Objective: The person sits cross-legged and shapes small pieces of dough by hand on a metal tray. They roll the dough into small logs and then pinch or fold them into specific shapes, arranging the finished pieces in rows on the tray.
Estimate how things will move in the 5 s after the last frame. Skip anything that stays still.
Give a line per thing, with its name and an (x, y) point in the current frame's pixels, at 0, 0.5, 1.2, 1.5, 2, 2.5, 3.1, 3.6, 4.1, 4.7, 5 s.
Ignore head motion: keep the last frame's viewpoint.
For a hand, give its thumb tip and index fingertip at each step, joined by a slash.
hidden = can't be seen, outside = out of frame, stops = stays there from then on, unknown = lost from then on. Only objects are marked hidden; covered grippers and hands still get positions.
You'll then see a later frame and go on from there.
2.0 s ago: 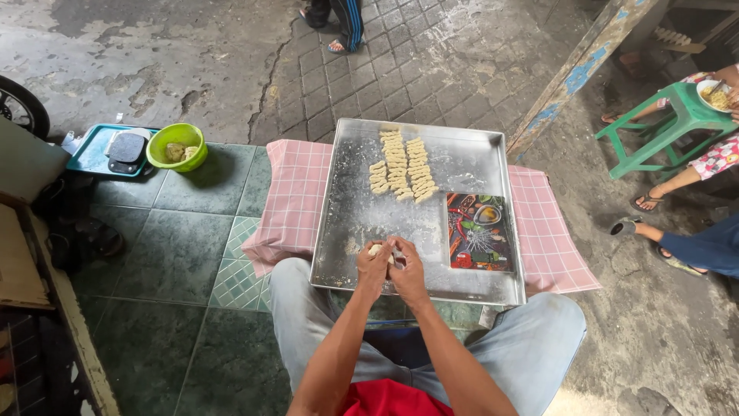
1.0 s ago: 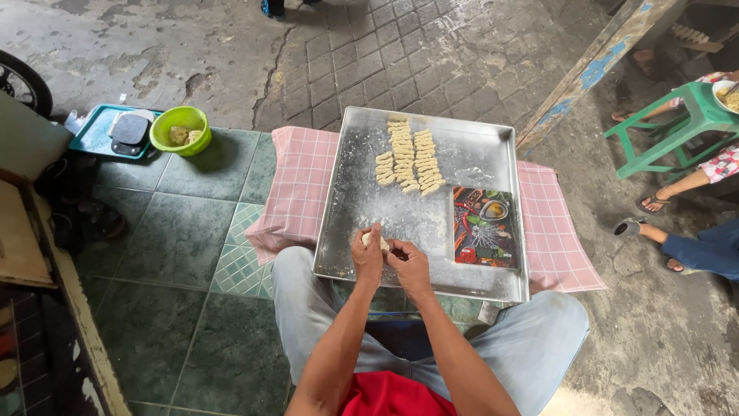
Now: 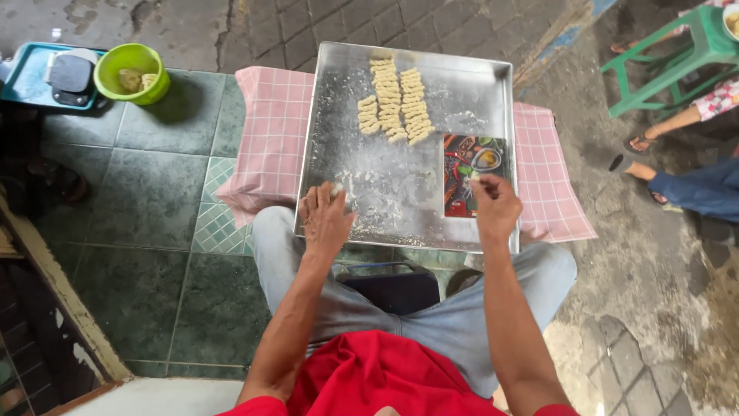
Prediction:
large lump of dough: (335, 192) (326, 205) stops
small piece of dough: (475, 177) (471, 186) (397, 214) (399, 214) (392, 215) (398, 213) (396, 214) (400, 216) (401, 215) (395, 216) (406, 211)
left hand: (352, 213)/(342, 196) (396, 210)/(398, 199) (395, 212)/(393, 209) (397, 212)/(399, 218) (396, 211)/(391, 205) (398, 211)/(396, 210) (397, 217)/(393, 207) (397, 212)/(396, 213) (397, 214)/(394, 212) (402, 217)/(398, 207) (399, 219)/(390, 191)
right hand: (471, 182)/(480, 178) (469, 191)/(476, 183) (396, 219)/(402, 205) (396, 217)/(400, 209) (392, 220)/(393, 213) (399, 219)/(403, 210) (400, 219)/(402, 211) (398, 221)/(402, 211) (399, 223)/(404, 209) (393, 221)/(395, 214) (391, 227)/(387, 213)

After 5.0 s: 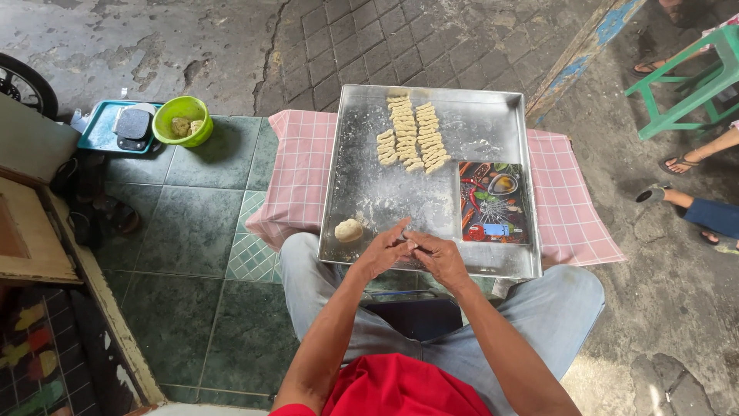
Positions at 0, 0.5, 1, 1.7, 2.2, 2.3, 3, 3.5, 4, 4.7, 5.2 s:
small piece of dough: (424, 235) (440, 226) (443, 229) (440, 227) (435, 235) (437, 229) hidden hidden hidden hidden hidden
left hand: (417, 242)/(408, 217) (409, 231)/(407, 224) (409, 232)/(407, 223) (412, 238)/(407, 223) (412, 238)/(409, 225) (411, 238)/(408, 224) (426, 203)/(429, 190) (403, 209)/(415, 216) (364, 169)/(329, 156) (354, 165)/(325, 148) (354, 166)/(325, 150)
right hand: (409, 251)/(405, 237) (442, 224)/(437, 220) (439, 227)/(434, 223) (433, 226)/(430, 223) (424, 237)/(429, 230) (430, 228)/(430, 222) (419, 223)/(420, 176) (419, 210)/(415, 181) (413, 221)/(406, 197) (372, 198)/(381, 169) (368, 188)/(381, 157)

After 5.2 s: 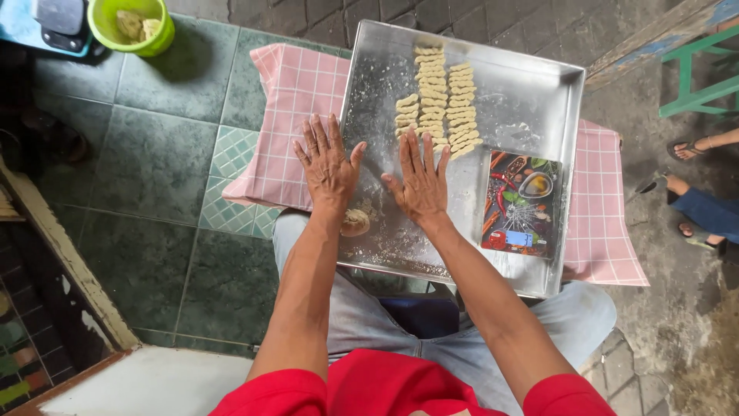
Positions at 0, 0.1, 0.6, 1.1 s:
right hand: (382, 176)/(402, 137) (383, 183)/(403, 144) (391, 213)/(404, 173) (383, 193)/(403, 149)

